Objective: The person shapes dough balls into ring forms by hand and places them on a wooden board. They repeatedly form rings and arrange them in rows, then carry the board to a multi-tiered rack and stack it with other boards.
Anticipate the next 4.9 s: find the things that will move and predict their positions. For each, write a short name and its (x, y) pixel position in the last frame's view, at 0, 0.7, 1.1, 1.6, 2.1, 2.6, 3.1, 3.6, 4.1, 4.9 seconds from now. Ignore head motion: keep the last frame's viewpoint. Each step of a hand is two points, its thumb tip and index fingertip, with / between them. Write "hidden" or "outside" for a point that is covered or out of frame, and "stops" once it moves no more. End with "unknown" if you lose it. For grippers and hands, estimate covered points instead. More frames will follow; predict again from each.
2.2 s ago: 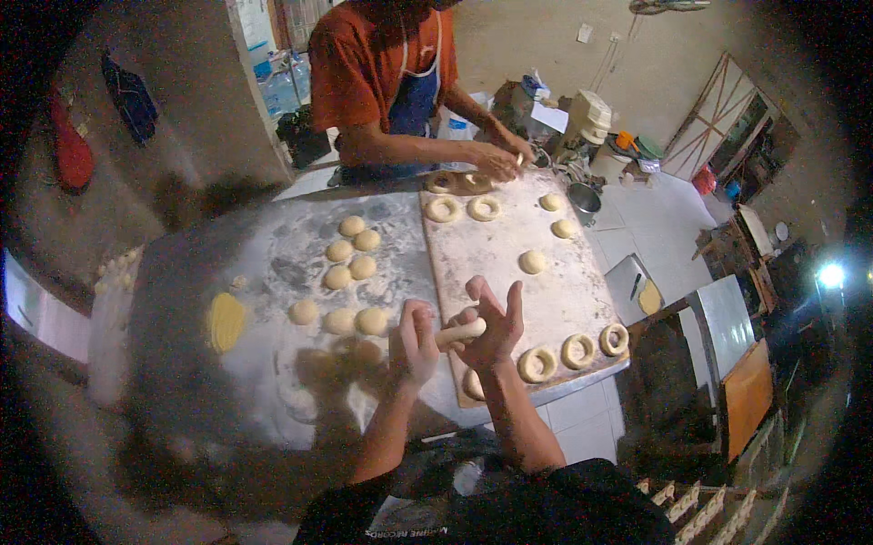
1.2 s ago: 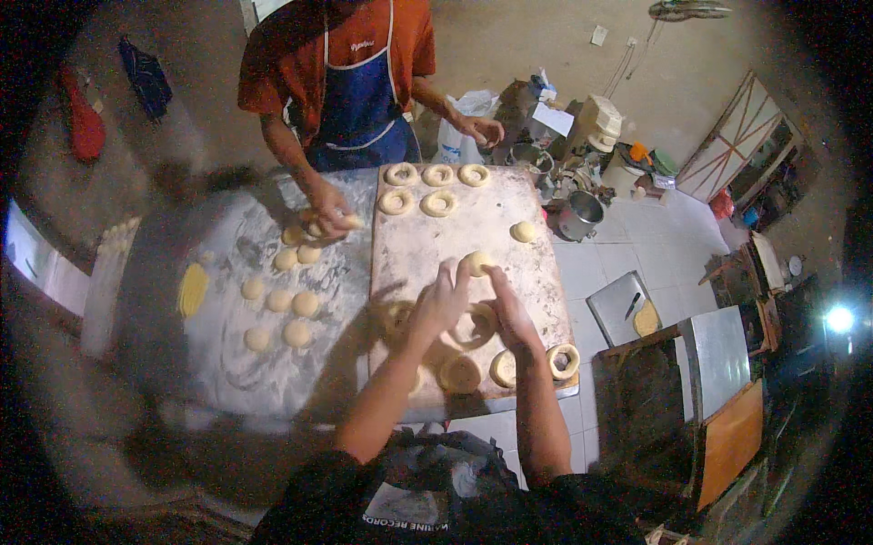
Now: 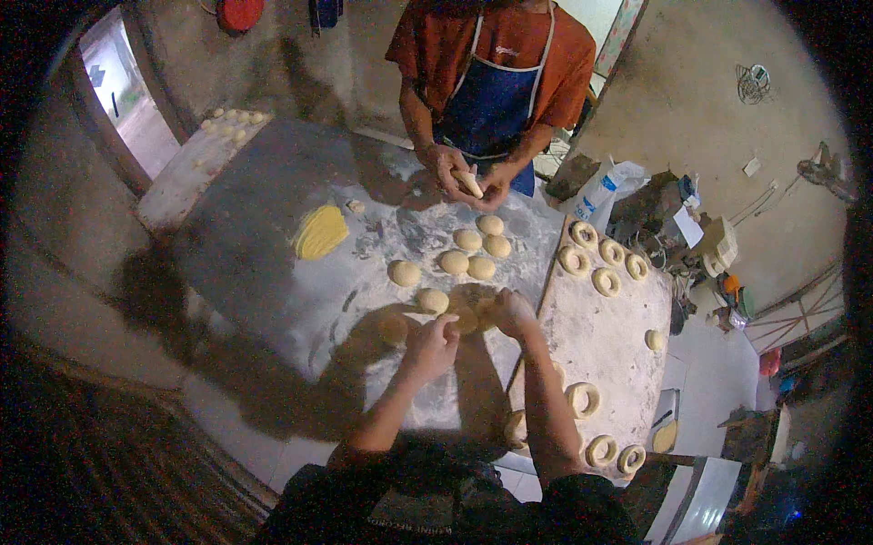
dough ball shaped into a ring: (486, 311) (431, 287) (455, 301) (558, 363) (655, 406) (663, 425) (617, 408) stops
dough ball shaped into a ring: (655, 341) (655, 341) (655, 341) (655, 341) (655, 341) (655, 341) (655, 341) (655, 341) (543, 320) (446, 312)
left hand: (457, 333)/(452, 314) (432, 297)/(425, 259) (464, 301)/(466, 298) (535, 326)/(540, 323) (636, 383)/(629, 382) (650, 394)/(646, 388) (607, 399)/(614, 363) (613, 396)/(621, 364) (460, 376)/(460, 359) (448, 319)/(451, 304)
right hand: (490, 312)/(499, 299) (471, 297)/(462, 276) (492, 304)/(472, 284) (588, 350)/(582, 321) (666, 394)/(649, 370) (686, 411)/(665, 386) (612, 407)/(634, 397) (625, 380)/(637, 372) (544, 325)/(541, 303) (441, 298)/(461, 260)

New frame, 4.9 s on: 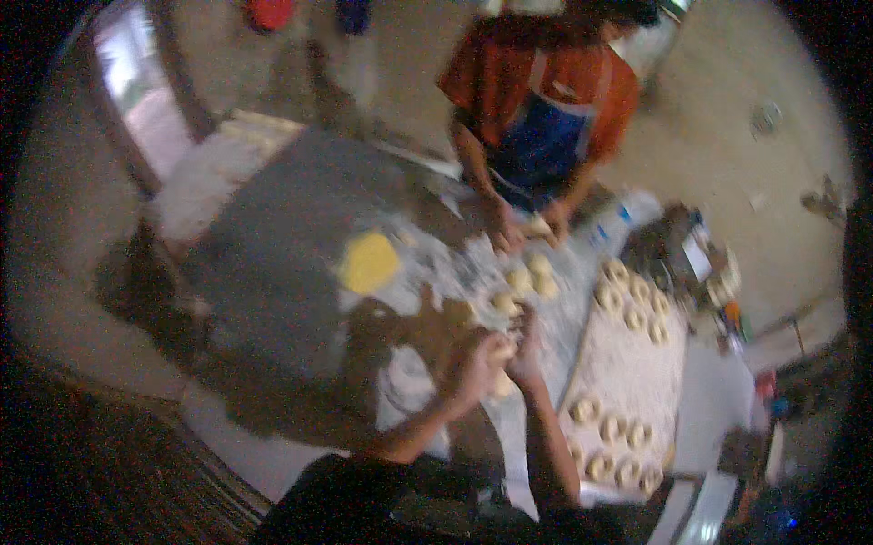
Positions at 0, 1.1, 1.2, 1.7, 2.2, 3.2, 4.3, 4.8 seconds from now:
dough ball shaped into a ring: (505, 352) (573, 391) (613, 413) (671, 453) (663, 454) stops
dough ball shaped into a ring: (508, 385) (508, 385) (508, 385) (508, 385) (508, 385) (474, 396) (497, 380) (569, 389)
left hand: (500, 356)/(505, 342) (579, 379)/(577, 370) (602, 396)/(598, 390) (679, 432)/(672, 430) (677, 424)/(672, 402) (454, 404)/(444, 389) (467, 374)/(478, 352) (553, 371)/(554, 370)
right hand: (497, 337)/(519, 301) (614, 396)/(618, 362) (616, 403)/(630, 375) (703, 443)/(696, 424) (661, 432)/(672, 429) (473, 382)/(476, 369) (512, 374)/(508, 341) (587, 379)/(568, 362)

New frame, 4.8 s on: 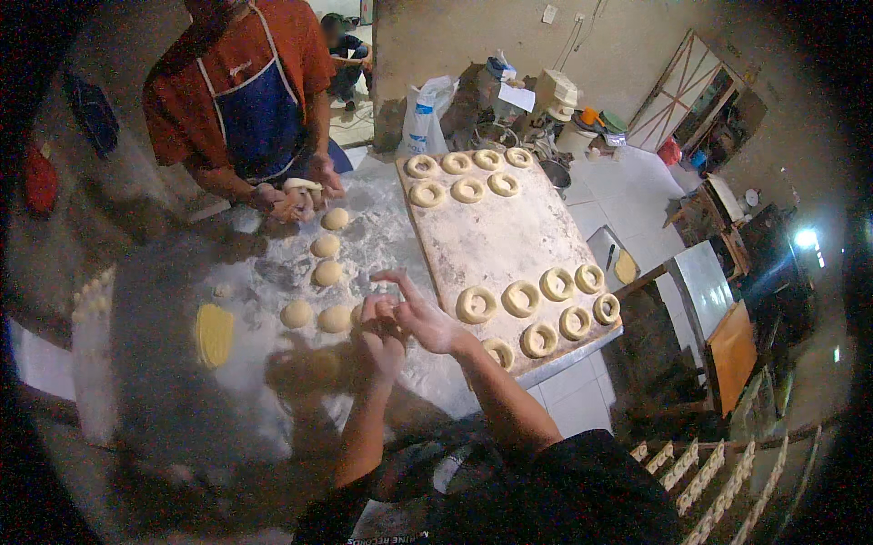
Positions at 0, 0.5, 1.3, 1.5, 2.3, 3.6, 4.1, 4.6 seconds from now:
dough ball shaped into a ring: (386, 316) (501, 265) (502, 259) stops
dough ball shaped into a ring: (371, 315) (371, 315) (371, 315) (371, 315) (336, 339) (442, 306) (516, 269) (555, 247)
left hand: (378, 306)/(386, 302) (484, 258)/(482, 258) (491, 257)/(474, 233) (477, 261)/(465, 236) (346, 352)/(331, 342) (408, 294)/(413, 295) (506, 256)/(504, 255) (530, 220)/(534, 229)
right hand: (407, 291)/(388, 287) (497, 252)/(477, 239) (497, 253)/(506, 224) (490, 257)/(493, 229) (341, 340)/(333, 301) (471, 260)/(436, 264) (517, 252)/(513, 235) (578, 218)/(553, 215)

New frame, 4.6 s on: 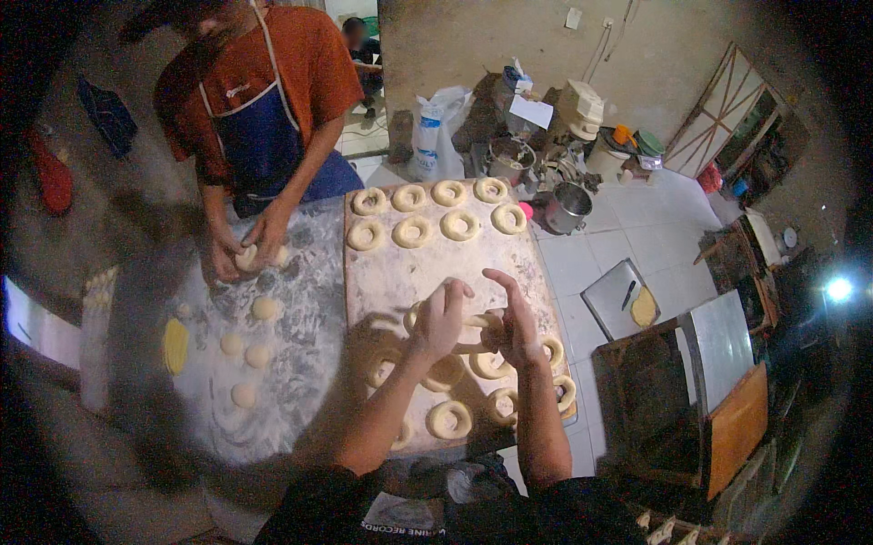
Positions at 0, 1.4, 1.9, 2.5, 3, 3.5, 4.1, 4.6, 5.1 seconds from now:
dough ball shaped into a ring: (476, 324) (470, 303) stops
dough ball shaped into a ring: (256, 356) (256, 356) (255, 370) (238, 380) (253, 383) (396, 354) (530, 314) (521, 305) (520, 302)
left hand: (454, 284)/(465, 292) (351, 328)/(340, 309) (261, 384)/(265, 384) (248, 377)/(235, 360) (264, 376)/(272, 363) (388, 331)/(396, 338) (511, 291)/(506, 297) (516, 279)/(497, 256) (471, 281)/(460, 260)
right hand: (517, 289)/(493, 278) (379, 337)/(387, 324) (267, 373)/(265, 358) (256, 390)/(253, 363) (255, 364)/(256, 347) (406, 341)/(398, 317) (556, 284)/(541, 269) (528, 277)/(551, 251) (510, 305)/(506, 277)

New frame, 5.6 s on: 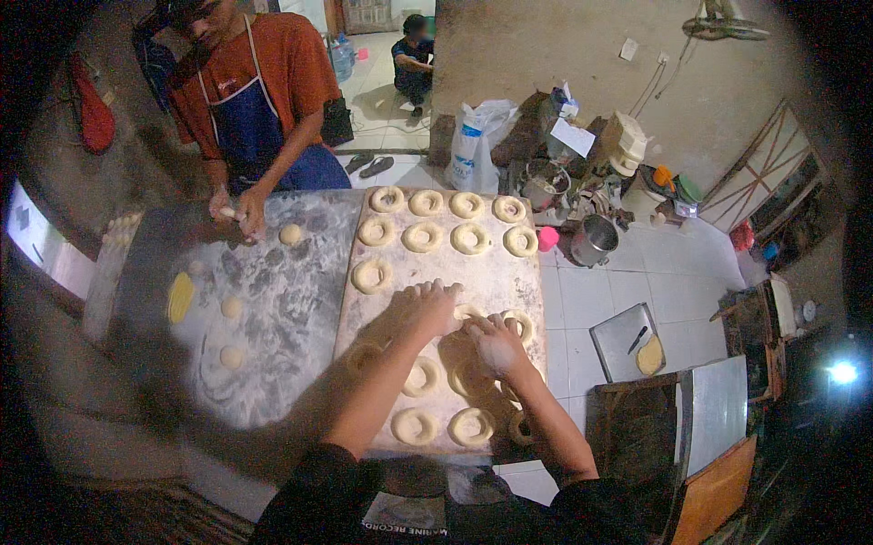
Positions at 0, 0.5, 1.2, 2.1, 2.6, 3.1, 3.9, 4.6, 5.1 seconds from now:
dough ball shaped into a ring: (232, 357) (232, 357) (237, 361) (201, 351) (203, 352) (262, 354) (384, 370) (374, 322) (382, 318)
left hand: (460, 321)/(455, 287) (435, 316)/(427, 281) (241, 371)/(241, 365) (197, 353)/(201, 335) (208, 352)/(226, 343) (273, 337)/(284, 329) (373, 342)/(378, 340) (360, 270)/(362, 275) (372, 310)/(363, 279)
right hand: (478, 346)/(471, 330) (467, 355)/(464, 330) (245, 360)/(249, 347) (221, 336)/(224, 326) (202, 346)/(213, 322) (265, 336)/(272, 323) (378, 350)/(392, 310) (390, 277)/(412, 266) (391, 305)/(407, 278)

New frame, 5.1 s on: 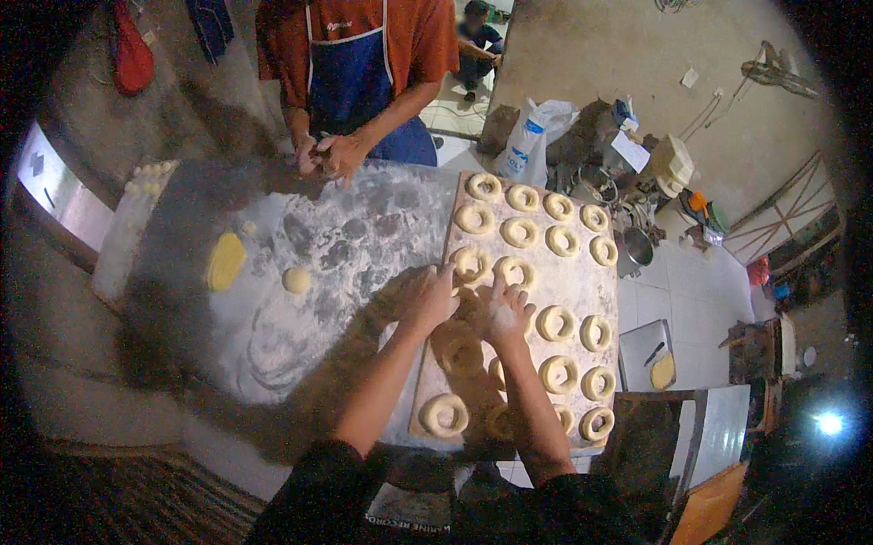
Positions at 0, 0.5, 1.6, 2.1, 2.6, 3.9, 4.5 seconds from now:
dough ring: (460, 357) (460, 357) (436, 364) (441, 377) (470, 378) (459, 366) (459, 366)
floured wooden board: (525, 297) (525, 297) (525, 297) (525, 297) (525, 297) (525, 297) (538, 315)
left hand: (453, 298)/(447, 264) (457, 307)/(444, 274) (412, 334)/(419, 336) (447, 357)/(454, 357) (453, 336)/(461, 346) (396, 400)/(390, 384) (415, 422)/(413, 402)
right hand: (479, 295)/(499, 270) (477, 339)/(477, 310) (463, 350)/(462, 341) (475, 368)/(460, 345) (506, 353)/(494, 339) (644, 406)/(643, 405) (615, 420)/(610, 417)

